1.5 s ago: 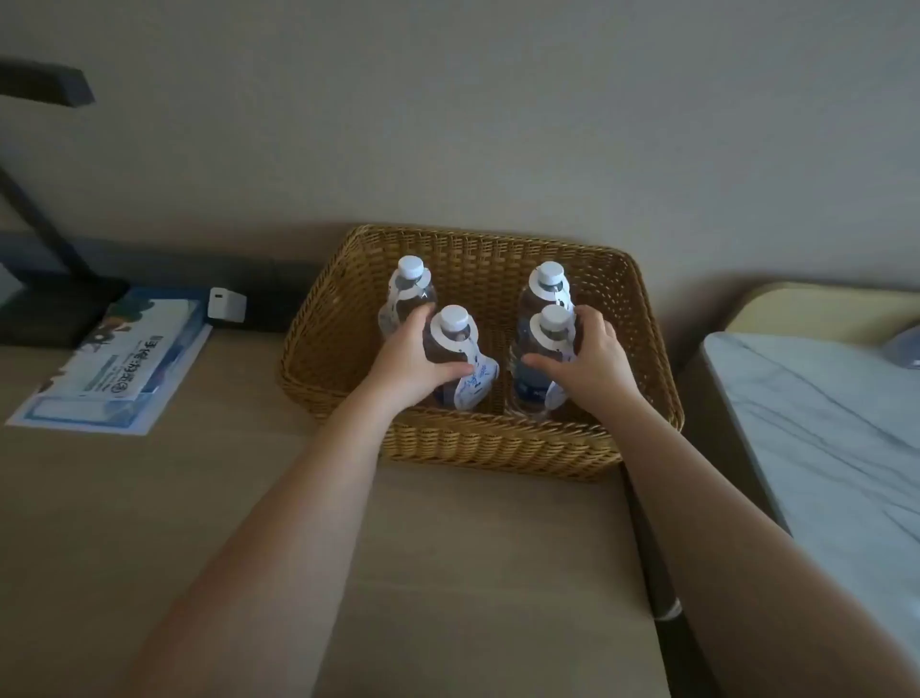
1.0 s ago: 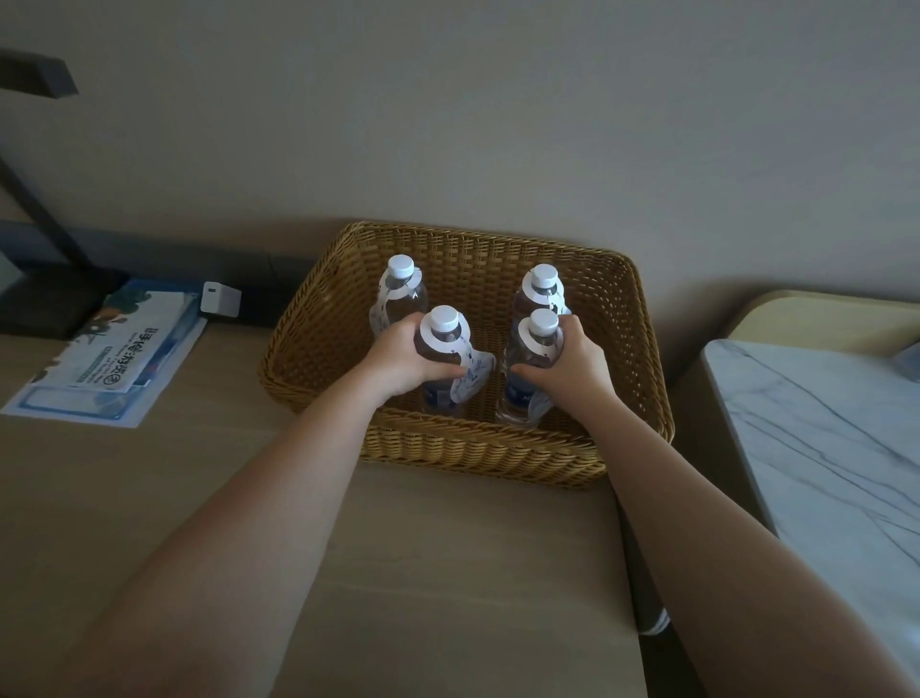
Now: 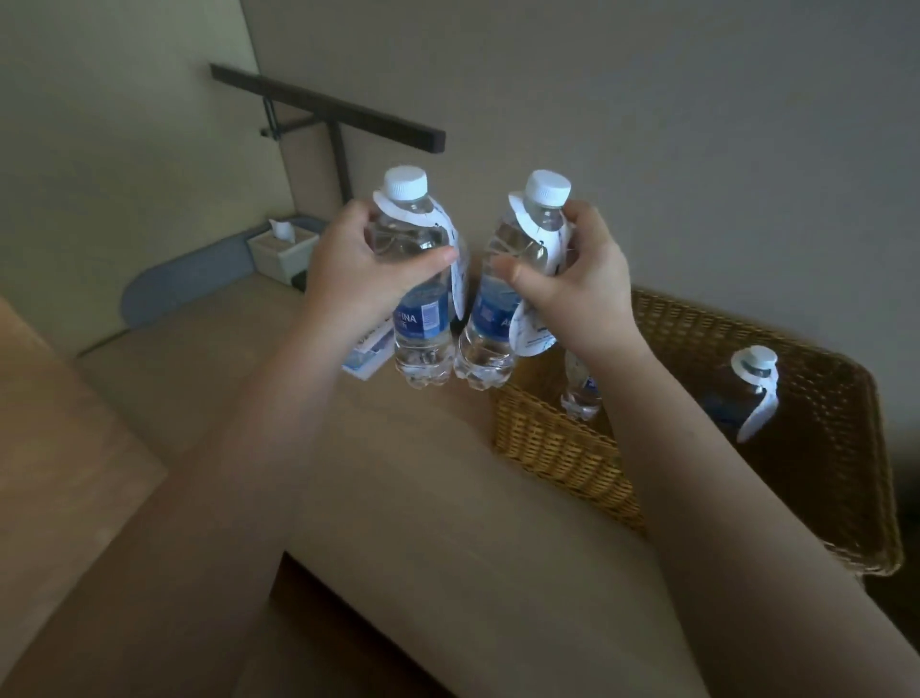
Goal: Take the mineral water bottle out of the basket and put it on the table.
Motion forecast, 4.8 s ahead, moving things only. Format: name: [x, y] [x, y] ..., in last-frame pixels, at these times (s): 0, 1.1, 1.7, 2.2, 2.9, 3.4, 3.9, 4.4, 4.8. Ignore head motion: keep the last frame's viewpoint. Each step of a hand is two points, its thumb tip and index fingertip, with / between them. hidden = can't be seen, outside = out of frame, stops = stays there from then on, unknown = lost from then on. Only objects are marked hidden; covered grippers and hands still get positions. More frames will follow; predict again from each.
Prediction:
clear water bottle with blue label: [417, 278] [316, 416] stops
clear water bottle with blue label: [510, 281] [379, 408] [394, 424] stops
clear water bottle with blue label: [581, 386] [581, 386] [581, 386] [581, 386] [600, 359] [607, 350] [554, 259] [392, 392] [419, 476]
clear water bottle with blue label: [737, 396] [737, 396] [737, 396] [737, 396] [723, 408] [722, 399] [698, 298] [539, 392] [505, 481]
white paper bottle neck tag: [453, 259] [335, 401] stops
white paper bottle neck tag: [533, 314] [394, 430] [406, 416] stops
white paper bottle neck tag: [583, 349] [583, 349] [583, 349] [583, 349] [596, 333] [599, 323] [537, 251] [361, 347] [401, 458]
white paper bottle neck tag: [759, 404] [759, 404] [759, 404] [759, 404] [762, 382] [766, 368] [764, 237] [569, 339] [516, 465]
left hand: [455, 247]/[411, 211] [338, 406]/[301, 374] [418, 353]/[392, 301] [597, 360]/[582, 316] [624, 356]/[600, 319] [632, 345]/[610, 313] [587, 243]/[555, 208] [420, 380]/[394, 328] [445, 476]/[416, 432]
right hand: [498, 263]/[536, 216] [371, 408]/[406, 370] [480, 361]/[513, 332] [680, 400]/[714, 384] [705, 384]/[774, 361] [711, 372]/[754, 353] [692, 269]/[730, 236] [504, 377]/[546, 337] [470, 474]/[508, 453]

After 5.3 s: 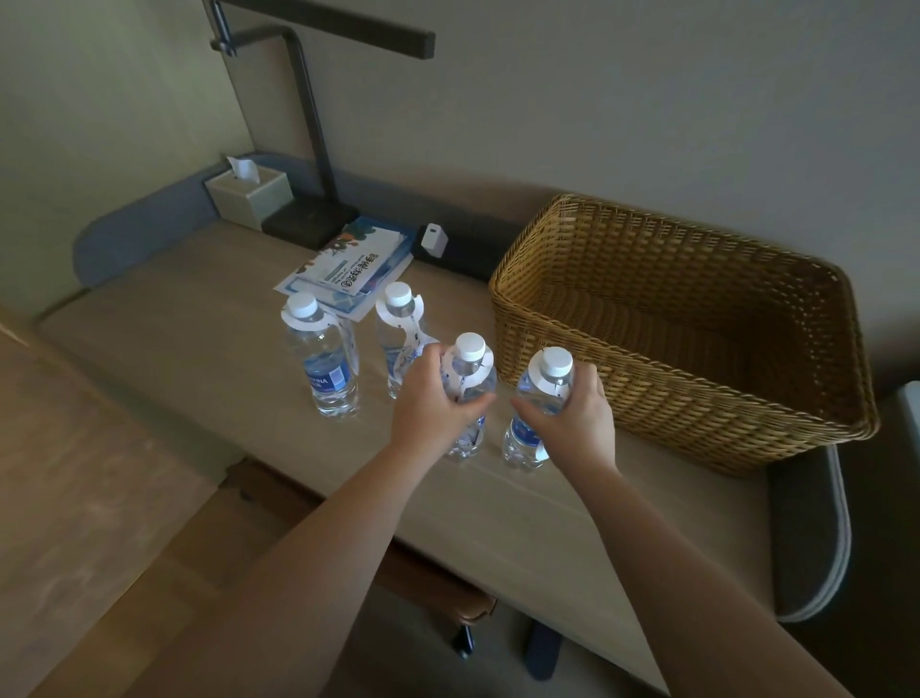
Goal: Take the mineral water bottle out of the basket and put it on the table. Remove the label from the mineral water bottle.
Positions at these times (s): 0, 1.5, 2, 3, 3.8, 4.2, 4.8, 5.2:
clear water bottle with blue label: [466, 396] [475, 401] [475, 401] [475, 401] [475, 401] [465, 400] [455, 412] [453, 418]
clear water bottle with blue label: [539, 407] [575, 430] stops
white paper bottle neck tag: [456, 380] [454, 409] [454, 409] [454, 409] [454, 409] [458, 388] [473, 424] [490, 427]
white paper bottle neck tag: [548, 391] [617, 427] [670, 496] [742, 554] [754, 562] stops
left hand: [494, 394]/[453, 350] [578, 461]/[595, 386] [612, 440]/[576, 376] [607, 445]/[572, 388] [551, 426]/[531, 384] [487, 396]/[465, 345] [471, 403]/[437, 347] [475, 415]/[452, 359]
right hand: [514, 400]/[557, 380] [637, 406]/[629, 412] [693, 476]/[684, 478] [695, 580]/[713, 553] [581, 527]/[591, 485] [476, 415]/[497, 366] [464, 424]/[495, 376] [513, 420]/[510, 421]

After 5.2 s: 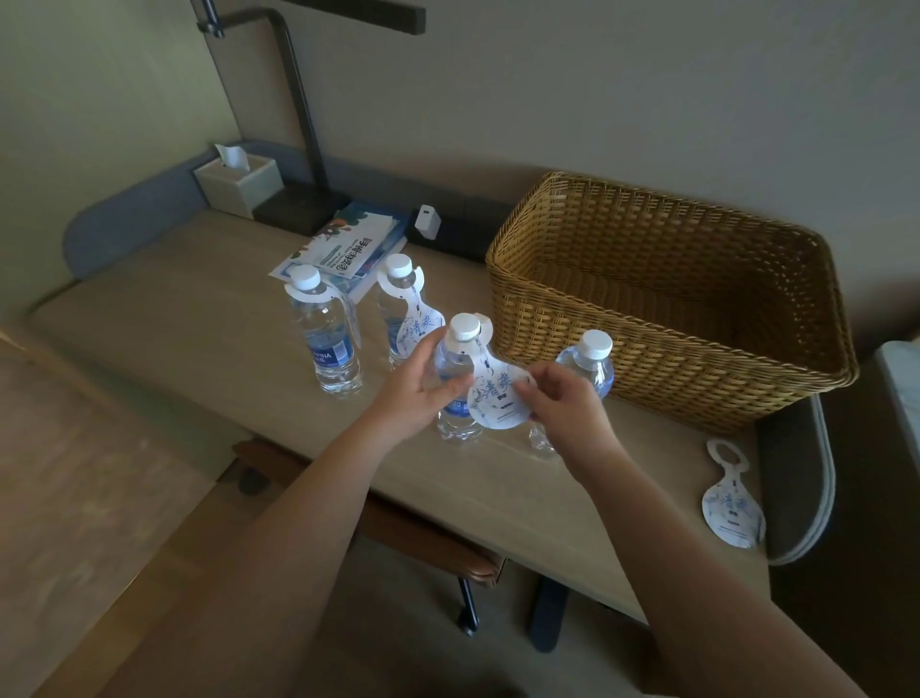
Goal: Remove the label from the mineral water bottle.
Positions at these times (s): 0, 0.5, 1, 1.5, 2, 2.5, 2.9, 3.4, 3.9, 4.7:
clear water bottle with blue label: [404, 311] [404, 311] [404, 311] [404, 311] [404, 311] [404, 311] [404, 311] [404, 311] [404, 311] [418, 324]
clear water bottle with blue label: [460, 379] [470, 384] [477, 384] [477, 383] [478, 384] [502, 381] [550, 369] [584, 370] stops
clear water bottle with blue label: [578, 381] [578, 381] [578, 381] [578, 381] [578, 381] [578, 381] [625, 394] [649, 390] stops
white paper bottle neck tag: [418, 321] [418, 321] [418, 321] [418, 321] [418, 321] [418, 321] [418, 321] [418, 321] [418, 321] [427, 340]
white paper bottle neck tag: [494, 389] [515, 331] [709, 444] [713, 495] [724, 491] [726, 500] stops
left hand: [482, 372]/[455, 325] [494, 381]/[468, 335] [501, 379]/[465, 342] [500, 381]/[464, 343] [502, 380]/[466, 343] [529, 376]/[493, 340] [580, 369]/[541, 330] [607, 378]/[554, 324] [445, 344]/[411, 308] [417, 335]/[415, 291]
right hand: [516, 380]/[513, 381] [545, 321]/[540, 317] [732, 448]/[737, 447] [742, 500]/[756, 502] [663, 515]/[691, 490] [564, 419]/[615, 375] [599, 406]/[636, 382] [634, 416]/[684, 391] [497, 379]/[513, 354] [413, 310]/[432, 297]

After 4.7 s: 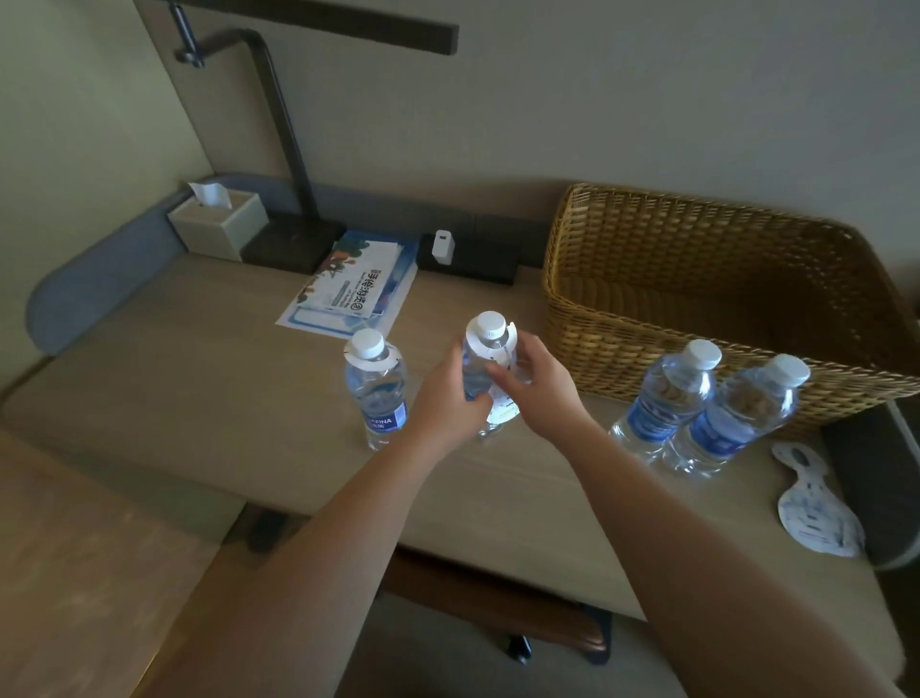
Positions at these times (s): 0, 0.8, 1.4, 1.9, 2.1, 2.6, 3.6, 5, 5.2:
clear water bottle with blue label: [378, 393] [378, 393] [378, 393] [378, 393] [378, 393] [378, 393] [378, 393] [486, 410] [498, 412]
clear water bottle with blue label: [487, 374] [612, 442] [617, 450] [629, 441] stops
white paper bottle neck tag: [388, 360] [388, 360] [388, 360] [388, 360] [388, 360] [388, 360] [388, 360] [513, 420] [536, 430]
white paper bottle neck tag: [503, 391] [637, 462] [684, 423] [838, 507] [827, 509] stops
left hand: [491, 388]/[478, 338] [634, 459]/[602, 389] [660, 464]/[615, 390] [654, 449]/[622, 392] [649, 448]/[621, 393] [646, 446]/[631, 391] [591, 428]/[561, 378] [503, 418]/[484, 369] [514, 421]/[499, 371]
right hand: [486, 362]/[498, 343] [657, 468]/[655, 445] [717, 424]/[703, 423] [874, 521]/[864, 511] [862, 516]/[861, 512] [833, 538]/[837, 512] [689, 523]/[684, 486] [522, 424]/[523, 421] [557, 440]/[554, 441]

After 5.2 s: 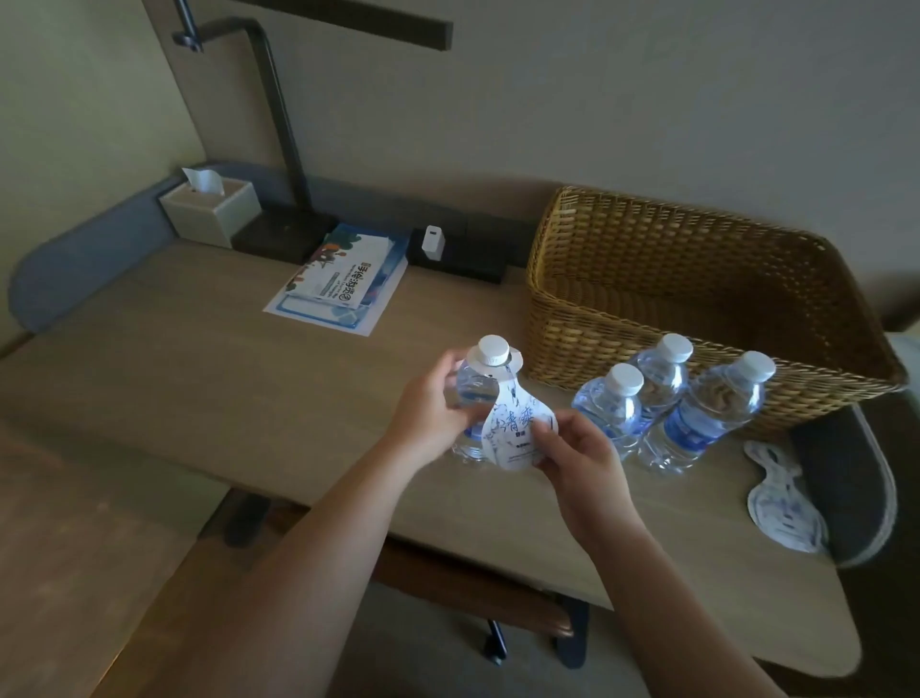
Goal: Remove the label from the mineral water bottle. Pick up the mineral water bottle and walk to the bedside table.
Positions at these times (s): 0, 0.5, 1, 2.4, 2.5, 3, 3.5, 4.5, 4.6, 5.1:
clear water bottle with blue label: [477, 400] [507, 414] [531, 406] [529, 406] [531, 405] [526, 420] [537, 455] outside outside hidden
clear water bottle with blue label: [607, 410] [607, 410] [607, 410] [607, 410] [607, 410] [594, 436] [631, 505] hidden hidden hidden
white paper bottle neck tag: [513, 417] [577, 374] [823, 473] [782, 508] [782, 508] [782, 508] [782, 508] [782, 508] hidden hidden
left hand: [491, 407]/[479, 357] [531, 420]/[509, 366] [562, 416]/[533, 367] [562, 417]/[530, 366] [573, 416]/[528, 358] [569, 431]/[542, 378] [574, 478]/[551, 415] unknown
right hand: [532, 425]/[529, 427] [606, 385]/[602, 382] [853, 492]/[847, 486] [656, 462]/[683, 426] [615, 437]/[656, 388] [558, 433]/[615, 391] [591, 505]/[657, 466] unknown

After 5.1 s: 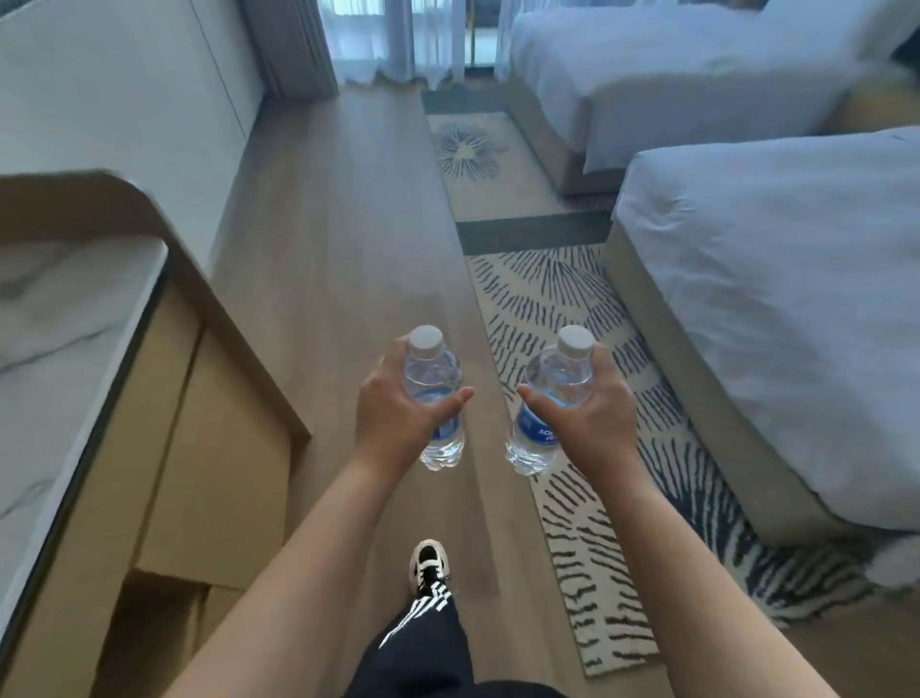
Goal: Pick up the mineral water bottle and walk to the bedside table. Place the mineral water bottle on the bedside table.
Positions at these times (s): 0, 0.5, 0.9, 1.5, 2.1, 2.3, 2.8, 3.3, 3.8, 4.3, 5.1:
clear water bottle with blue label: [434, 399] [437, 207] [462, 130] [502, 63] [566, 32] [598, 27] [673, 10] outside [820, 6] [890, 0] outside
clear water bottle with blue label: [551, 402] [523, 229] [529, 148] [550, 79] [599, 43] [627, 43] [703, 31] [774, 16] [841, 21] [915, 9] outside
left hand: [474, 393]/[432, 347] [463, 208]/[443, 177] [481, 129]/[466, 108] [516, 63]/[508, 50] [576, 32]/[575, 21] [607, 29]/[607, 16] [682, 12]/outside outside [828, 8]/outside [899, 1]/outside outside
right hand: [518, 390]/[561, 352] [500, 209]/[534, 196] [512, 130]/[537, 125] [539, 61]/[561, 62] [593, 24]/[615, 32] [623, 28]/[641, 31] [702, 17]/[723, 19] [773, 4]/[795, 4] [842, 9]/[863, 10] outside outside

